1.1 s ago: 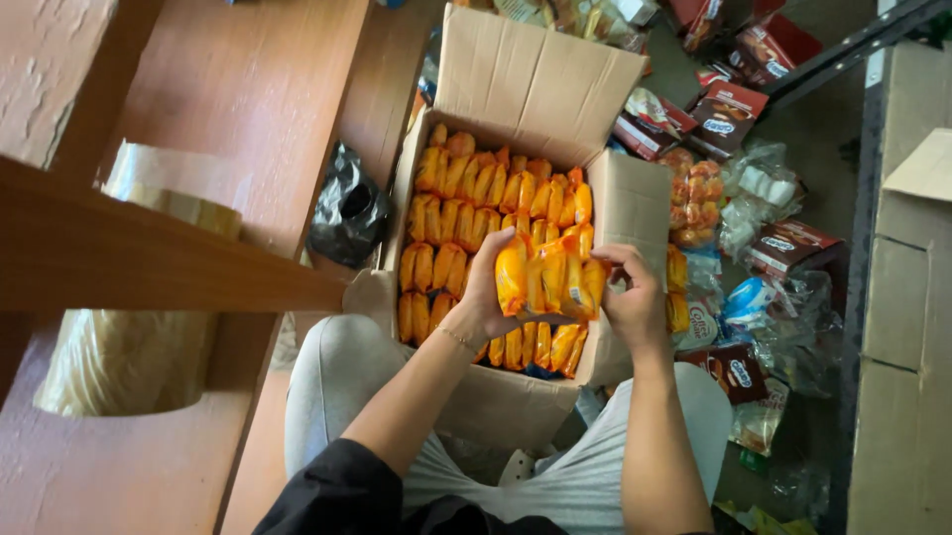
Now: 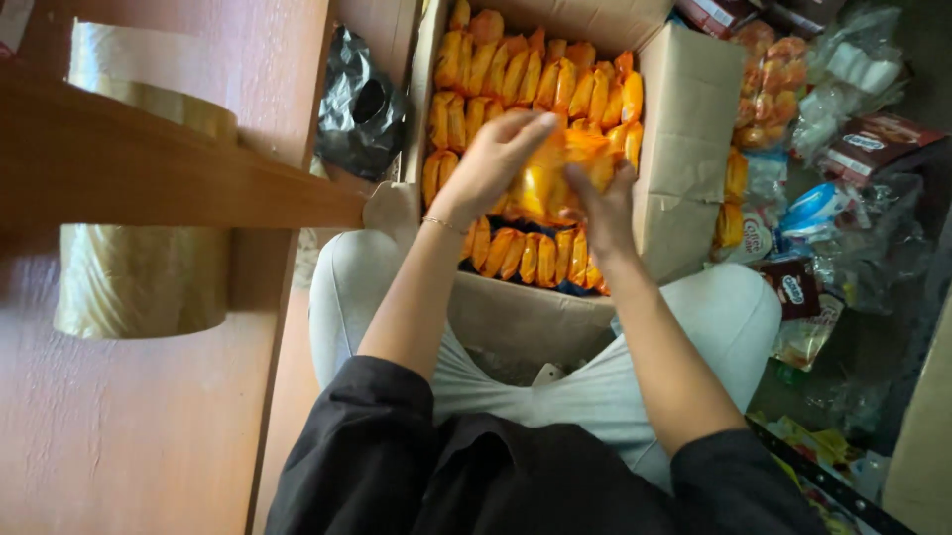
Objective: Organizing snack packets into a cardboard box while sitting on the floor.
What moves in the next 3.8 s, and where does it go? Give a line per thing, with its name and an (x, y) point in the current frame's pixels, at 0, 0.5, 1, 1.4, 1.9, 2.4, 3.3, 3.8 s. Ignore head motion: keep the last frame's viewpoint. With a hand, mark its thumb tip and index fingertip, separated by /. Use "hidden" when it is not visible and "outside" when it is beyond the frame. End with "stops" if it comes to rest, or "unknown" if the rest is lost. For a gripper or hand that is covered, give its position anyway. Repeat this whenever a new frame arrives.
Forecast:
bunch of orange snack packets: (553, 175) (478, 224) (479, 231) (486, 226) (479, 226) (474, 235) (476, 224) (469, 240)
left hand: (549, 122)/(552, 129) (474, 174)/(465, 179) (442, 203)/(435, 202) (451, 203)/(456, 184) (462, 242)/(459, 201) (444, 240)/(460, 212) (482, 208)/(465, 172) (462, 235)/(456, 212)
right hand: (575, 166)/(606, 144) (492, 211)/(540, 193) (490, 228)/(514, 201) (517, 234)/(521, 220) (491, 247)/(495, 199) (490, 271)/(482, 214) (492, 220)/(495, 190) (480, 238)/(471, 211)

